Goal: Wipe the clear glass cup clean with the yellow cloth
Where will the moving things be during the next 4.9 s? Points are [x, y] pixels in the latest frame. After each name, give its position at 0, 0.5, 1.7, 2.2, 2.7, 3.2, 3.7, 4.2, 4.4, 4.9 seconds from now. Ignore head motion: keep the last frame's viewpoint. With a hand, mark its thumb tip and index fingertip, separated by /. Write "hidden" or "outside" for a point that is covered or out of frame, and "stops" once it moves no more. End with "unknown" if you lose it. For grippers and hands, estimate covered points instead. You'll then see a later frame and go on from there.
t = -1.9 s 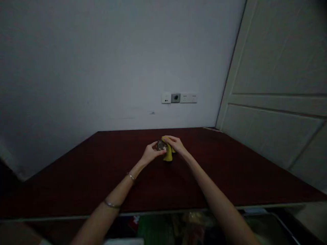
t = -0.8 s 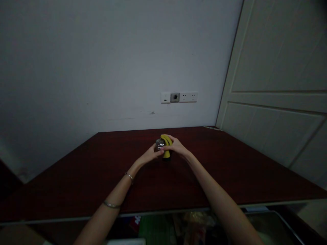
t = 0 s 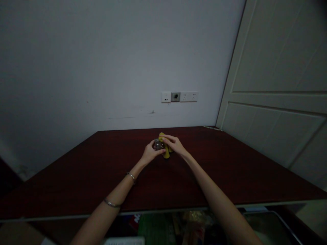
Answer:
left hand: [165, 150]/[161, 140] [167, 152]/[162, 141] [168, 155]/[165, 142] [165, 152]/[163, 146] [166, 151]/[164, 144] [166, 150]/[163, 142] [165, 147]/[163, 142] [161, 143]/[162, 141] [160, 142]/[162, 142] [158, 140]/[162, 142]
right hand: [163, 140]/[160, 136] [164, 138]/[162, 136] [160, 144]/[158, 142] [158, 147]/[156, 144] [160, 143]/[158, 140] [164, 137]/[161, 136] [163, 140]/[160, 137] [162, 144]/[160, 132] [160, 151]/[160, 132] [159, 148]/[161, 132]

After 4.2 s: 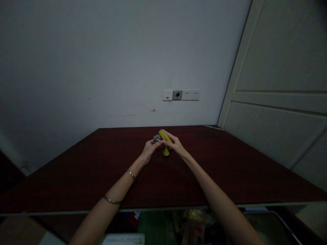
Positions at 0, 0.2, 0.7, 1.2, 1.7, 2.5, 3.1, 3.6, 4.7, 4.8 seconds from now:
left hand: [162, 141]/[163, 140] [161, 140]/[163, 140] [159, 138]/[163, 141] [165, 147]/[161, 137] [167, 149]/[163, 138] [167, 152]/[163, 138] [167, 149]/[164, 139] [167, 150]/[165, 138] [163, 143]/[163, 140] [162, 143]/[162, 140]
right hand: [163, 142]/[161, 130] [161, 149]/[161, 130] [160, 147]/[162, 130] [162, 140]/[163, 130] [165, 136]/[163, 133] [163, 139]/[161, 137] [162, 141]/[160, 138] [166, 136]/[164, 133] [164, 138]/[162, 134] [163, 140]/[161, 136]

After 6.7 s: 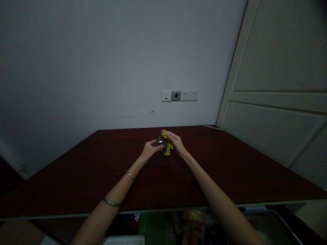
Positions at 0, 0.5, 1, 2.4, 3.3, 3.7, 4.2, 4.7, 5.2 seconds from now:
left hand: [164, 146]/[162, 141] [159, 141]/[161, 145] [163, 151]/[161, 138] [166, 152]/[162, 139] [167, 154]/[161, 138] [167, 154]/[162, 140] [168, 154]/[161, 139] [167, 155]/[161, 138] [168, 152]/[160, 137]
right hand: [167, 134]/[162, 132] [160, 147]/[161, 131] [161, 141]/[163, 134] [162, 141]/[158, 139] [164, 136]/[161, 136] [161, 141]/[159, 132] [161, 141]/[159, 135] [161, 142]/[159, 136] [163, 140]/[161, 134]

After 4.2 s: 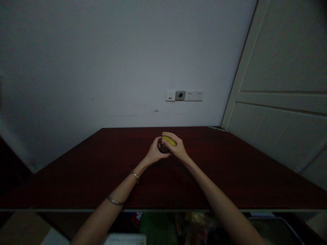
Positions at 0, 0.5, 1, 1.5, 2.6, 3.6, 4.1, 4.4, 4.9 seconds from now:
left hand: [171, 154]/[165, 139] [170, 155]/[165, 138] [171, 153]/[164, 138] [171, 153]/[163, 137] [168, 148]/[162, 138] [169, 149]/[163, 139] [168, 152]/[163, 141] [168, 152]/[163, 141] [171, 154]/[165, 140]

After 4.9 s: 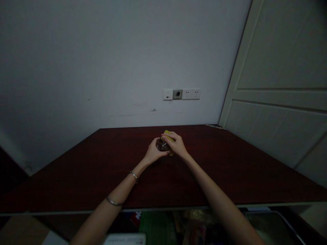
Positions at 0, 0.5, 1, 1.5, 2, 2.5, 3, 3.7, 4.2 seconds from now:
yellow cloth: [169, 139] [168, 138] [170, 145] [169, 142] [170, 141] [168, 144] [168, 145] [168, 142] [169, 142]
left hand: [169, 153]/[163, 139] [170, 151]/[163, 139] [169, 149]/[163, 139] [166, 144]/[163, 142] [164, 145]/[167, 144] [166, 152]/[164, 142] [167, 153]/[165, 141] stops
right hand: [164, 138]/[161, 135] [164, 140]/[162, 136] [167, 136]/[164, 133] [165, 150]/[162, 131] [165, 144]/[165, 131] [164, 143]/[163, 134] [166, 136]/[162, 134] stops

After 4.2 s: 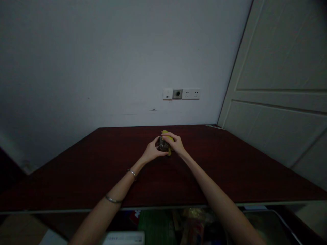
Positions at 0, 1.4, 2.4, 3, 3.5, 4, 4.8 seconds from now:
left hand: [169, 154]/[164, 137] [165, 150]/[161, 137] [168, 152]/[165, 140] [168, 150]/[165, 138] [167, 149]/[165, 140] stops
right hand: [164, 138]/[162, 136] [159, 144]/[157, 140] [161, 143]/[158, 139] [165, 137]/[162, 135] [167, 134]/[163, 132] [164, 137]/[161, 134] [162, 142]/[159, 140]

